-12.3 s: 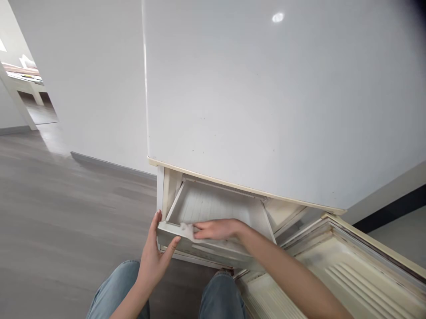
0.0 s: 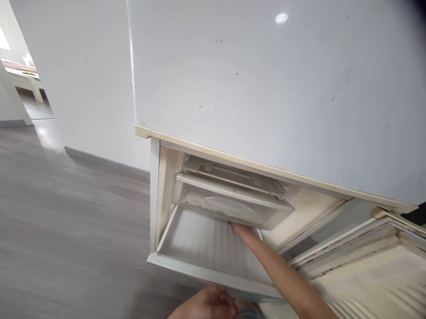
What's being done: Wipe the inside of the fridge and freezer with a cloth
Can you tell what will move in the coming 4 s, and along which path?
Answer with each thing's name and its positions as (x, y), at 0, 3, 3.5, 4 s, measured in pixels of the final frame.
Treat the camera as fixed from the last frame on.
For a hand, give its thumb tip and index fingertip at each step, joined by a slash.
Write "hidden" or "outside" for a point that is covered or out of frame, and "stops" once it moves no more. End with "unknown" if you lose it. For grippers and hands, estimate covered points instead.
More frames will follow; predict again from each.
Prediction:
white cleaning cloth: hidden hidden (227, 227) (235, 229)
left hand: (235, 312)/(240, 316) (208, 304)/(210, 299) (213, 306)/(217, 300) outside/(211, 294)
right hand: (228, 220)/(227, 219) (229, 220)/(226, 216) (234, 231)/(229, 229) (243, 234)/(237, 233)

